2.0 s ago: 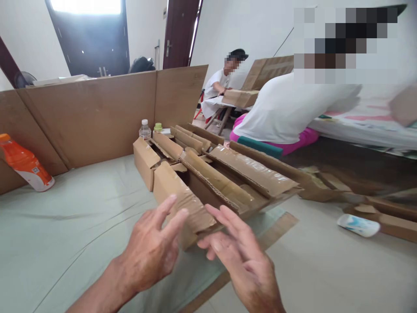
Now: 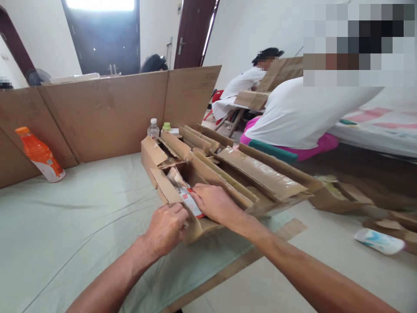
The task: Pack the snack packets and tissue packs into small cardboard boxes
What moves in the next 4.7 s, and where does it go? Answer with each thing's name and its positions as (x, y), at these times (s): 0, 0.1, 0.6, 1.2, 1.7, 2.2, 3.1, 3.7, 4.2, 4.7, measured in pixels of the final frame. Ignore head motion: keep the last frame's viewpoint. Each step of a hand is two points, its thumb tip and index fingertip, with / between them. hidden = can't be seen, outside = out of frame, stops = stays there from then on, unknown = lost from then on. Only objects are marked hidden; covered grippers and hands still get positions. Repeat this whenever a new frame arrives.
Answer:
bunch of white, orange and pink snack packets: (186, 195) (188, 191) (195, 176) (118, 211) (64, 185) stops
long cardboard box with notched flaps: (182, 204) (183, 204) (194, 208) (195, 203) stops
left hand: (176, 221)/(184, 225) (178, 222)/(184, 226) (185, 223)/(188, 225) (110, 253)/(117, 240) (102, 251)/(108, 244) (115, 230)/(123, 224) (147, 165)/(155, 162) (153, 171)/(159, 166) (161, 174)/(159, 169) (162, 175)/(159, 169)
right hand: (192, 191)/(194, 200) (198, 189)/(200, 199) (205, 173)/(213, 186) (110, 196)/(127, 208) (78, 165)/(70, 169) (166, 157)/(165, 161) (167, 156)/(161, 158) (162, 155)/(166, 165) (152, 160)/(154, 157) (152, 161)/(154, 157)

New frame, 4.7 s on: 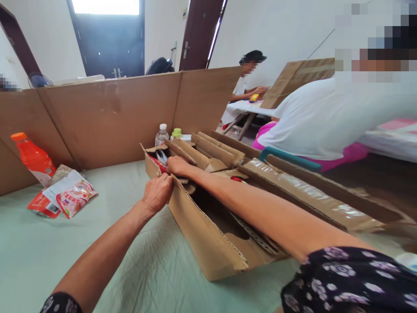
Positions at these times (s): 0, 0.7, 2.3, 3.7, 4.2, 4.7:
bunch of red and brown-patterned white snack packets: (161, 160) (163, 125) (85, 177) stops
multicolored snack bag: hidden hidden hidden (167, 194) (98, 204) (31, 214)
small cardboard box: (160, 166) (172, 153) stops
long taped cardboard box: (266, 215) (266, 215) (277, 206) hidden (275, 208) (275, 208)
left hand: (174, 189)/(171, 182) (144, 221)/(153, 206) (240, 194)/(272, 187) (160, 262)/(150, 204) unknown
right hand: (161, 171)/(164, 166) (163, 129)/(176, 141) (252, 195)/(243, 182) (193, 200)/(180, 193) (214, 139)/(210, 139) (189, 152)/(192, 153)

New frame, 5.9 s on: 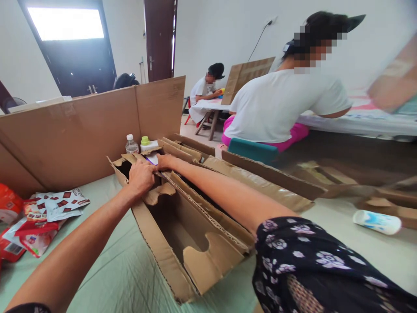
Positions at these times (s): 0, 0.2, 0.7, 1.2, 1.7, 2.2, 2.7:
left hand: (152, 174)/(156, 175) (156, 176)/(156, 175) (159, 178)/(156, 172) (159, 179)/(155, 174) stops

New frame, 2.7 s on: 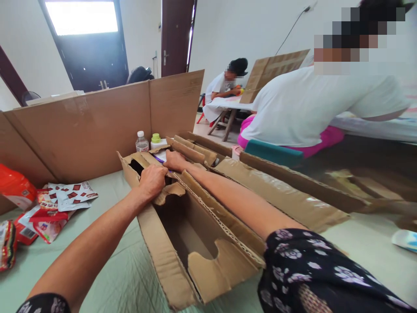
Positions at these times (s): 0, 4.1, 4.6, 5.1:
purple tissue packs: (160, 157) hidden (43, 252) (43, 252)
long taped cardboard box: (231, 213) (231, 213) (242, 221) (243, 216)
small brown cardboard box: (162, 161) (167, 154) stops
right hand: (162, 163)/(165, 158) (245, 149)/(232, 149) (268, 218)/(250, 211) (302, 196)/(287, 178)

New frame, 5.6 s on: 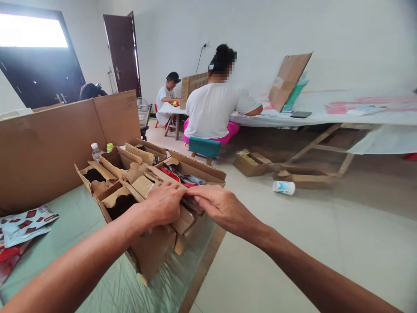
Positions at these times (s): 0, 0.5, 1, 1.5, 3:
large red snack bag: (179, 177) (170, 173) (173, 172) (174, 173) (80, 239)
left hand: (174, 202)/(185, 198) (179, 197)/(184, 196) (184, 203)/(184, 202) (183, 199)/(186, 196) outside
right hand: (196, 194)/(183, 193) (174, 182)/(180, 179) (182, 174)/(182, 175) (182, 178)/(183, 180) (68, 225)/(79, 231)

